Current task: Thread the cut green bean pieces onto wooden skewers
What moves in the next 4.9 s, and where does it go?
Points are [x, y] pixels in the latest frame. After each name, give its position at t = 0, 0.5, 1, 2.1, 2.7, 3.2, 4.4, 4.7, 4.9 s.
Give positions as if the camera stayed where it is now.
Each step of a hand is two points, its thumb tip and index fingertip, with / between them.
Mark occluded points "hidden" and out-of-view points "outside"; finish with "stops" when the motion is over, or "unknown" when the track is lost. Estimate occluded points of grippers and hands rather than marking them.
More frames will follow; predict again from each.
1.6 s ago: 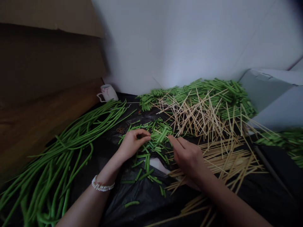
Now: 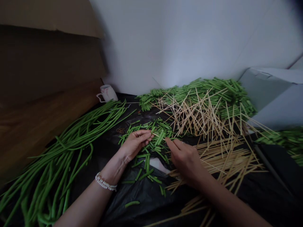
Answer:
cut green bean piece: [152, 134] [156, 139] [159, 135] hidden hidden hidden hidden hidden hidden
left hand: [153, 134]/[152, 132] [157, 138]/[155, 137] [159, 142]/[158, 140] [150, 131]/[150, 131] [154, 133]/[156, 133] [153, 132]/[155, 130] [155, 135]/[156, 137] [154, 134]/[152, 132] [153, 136]/[152, 133]

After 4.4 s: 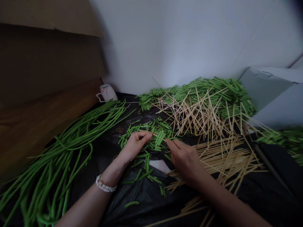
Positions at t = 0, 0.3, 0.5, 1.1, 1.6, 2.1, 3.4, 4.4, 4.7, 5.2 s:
cut green bean piece: [152, 134] [152, 132] [152, 134] [155, 141] hidden hidden hidden hidden hidden hidden
cut green bean piece: hidden hidden hidden hidden hidden hidden [151, 130] [151, 133] [152, 135] [153, 139]
left hand: [155, 135]/[155, 137] [153, 134]/[152, 131] [153, 135]/[152, 133] [154, 137]/[153, 136] [142, 128]/[142, 128] [138, 131]/[138, 131] [151, 133]/[153, 132] [152, 134]/[151, 133] [153, 136]/[152, 135] [155, 138]/[153, 137]

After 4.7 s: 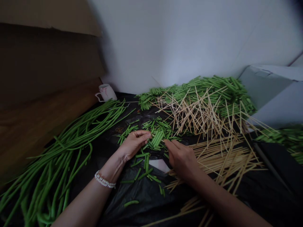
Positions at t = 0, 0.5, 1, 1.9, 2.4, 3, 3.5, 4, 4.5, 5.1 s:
wooden skewer with green bean pieces: [160, 140] [159, 141] [164, 136] [164, 136] [160, 139] [159, 140] [158, 141] [162, 136] [152, 124] [216, 99]
cut green bean piece: hidden hidden hidden [146, 148] [147, 133] [149, 134] [150, 139] [152, 133] hidden hidden
left hand: [152, 135]/[151, 134] [154, 137]/[153, 136] [142, 145]/[145, 144] [146, 149]/[145, 149] [148, 133]/[148, 131] [149, 136]/[149, 133] [151, 138]/[150, 136] [151, 138]/[151, 135] [129, 119]/[127, 121] [135, 121]/[137, 120]
right hand: [171, 147]/[164, 142] [169, 147]/[162, 143] [174, 144]/[166, 138] [173, 144]/[166, 138] [171, 147]/[163, 141] [172, 148]/[163, 143] [171, 149]/[162, 143] [173, 145]/[165, 139] [178, 139]/[171, 131] [214, 109]/[209, 109]

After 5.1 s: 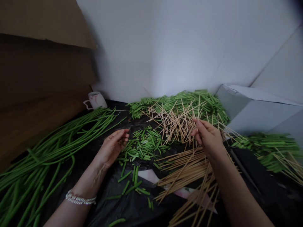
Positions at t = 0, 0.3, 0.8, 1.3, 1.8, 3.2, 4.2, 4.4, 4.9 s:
wooden skewer: hidden hidden hidden hidden hidden [244, 212] [154, 150] [159, 148] [162, 144]
cut green bean piece: hidden hidden hidden hidden hidden hidden [137, 177] [137, 177] [142, 161]
left hand: [126, 131]/[128, 131] [128, 133]/[130, 132] [133, 135]/[133, 134] [134, 137]/[135, 135] [134, 138]/[134, 135] [135, 139]/[136, 137] [136, 175]/[144, 175] [134, 177]/[144, 178] [143, 161]/[144, 160]
right hand: [197, 121]/[194, 120] [208, 120]/[211, 114] [204, 141]/[200, 139] [213, 182]/[210, 189] [212, 182]/[209, 189] outside [159, 154]/[154, 147] [163, 153]/[158, 146] [167, 149]/[161, 142]

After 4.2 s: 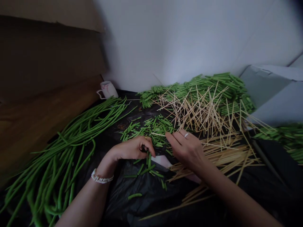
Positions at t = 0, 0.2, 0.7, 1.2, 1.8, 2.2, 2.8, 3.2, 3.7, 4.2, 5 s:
wooden skewer: [167, 136] [171, 134] [174, 131] [168, 137] [169, 138] [169, 138] [168, 139] [168, 139] [164, 141] [182, 129] [177, 127]
cut green bean piece: [150, 160] [150, 160] [154, 146] [152, 131] [153, 132] [153, 132] [154, 131] [153, 131] [163, 142] hidden hidden
left hand: [149, 158]/[156, 158] [147, 160]/[156, 162] [155, 146]/[156, 146] [153, 130]/[154, 129] [154, 131]/[156, 129] [154, 132]/[156, 130] [154, 131]/[154, 128] [153, 130]/[153, 128] [164, 140]/[163, 138] [150, 131]/[152, 128] [160, 129]/[172, 121]
right hand: [172, 140]/[166, 133] [176, 139]/[171, 132] [180, 136]/[174, 129] [177, 143]/[168, 136] [178, 144]/[169, 136] [177, 144]/[168, 136] [174, 144]/[167, 138] [175, 145]/[168, 141] [171, 146]/[165, 144] [186, 140]/[182, 139] [184, 135]/[178, 128]

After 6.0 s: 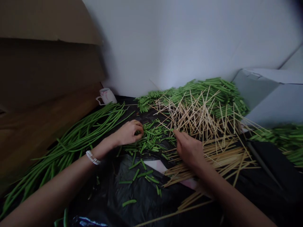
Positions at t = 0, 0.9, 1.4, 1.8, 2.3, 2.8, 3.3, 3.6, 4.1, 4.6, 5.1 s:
wooden skewer: [172, 131] [170, 132] [170, 133] [165, 136] [163, 140] [163, 141] [163, 141] [162, 142] [166, 136] stops
cut green bean piece: hidden hidden [154, 121] [148, 130] [148, 130] [149, 132] [149, 132] [152, 136] hidden hidden hidden
left hand: [143, 134]/[144, 135] [148, 125]/[149, 125] [150, 123]/[150, 123] [150, 132]/[150, 129] [149, 132]/[149, 130] [149, 134]/[149, 131] [149, 134]/[148, 132] [153, 138]/[152, 137] [150, 134]/[152, 129] [149, 137]/[150, 135] [143, 131]/[147, 128]
right hand: [179, 138]/[173, 131] [177, 139]/[171, 133] [177, 139]/[171, 133] [173, 143]/[167, 136] [173, 147]/[165, 139] [173, 148]/[164, 140] [172, 148]/[164, 142] [169, 148]/[163, 148] [172, 142]/[166, 138] stops

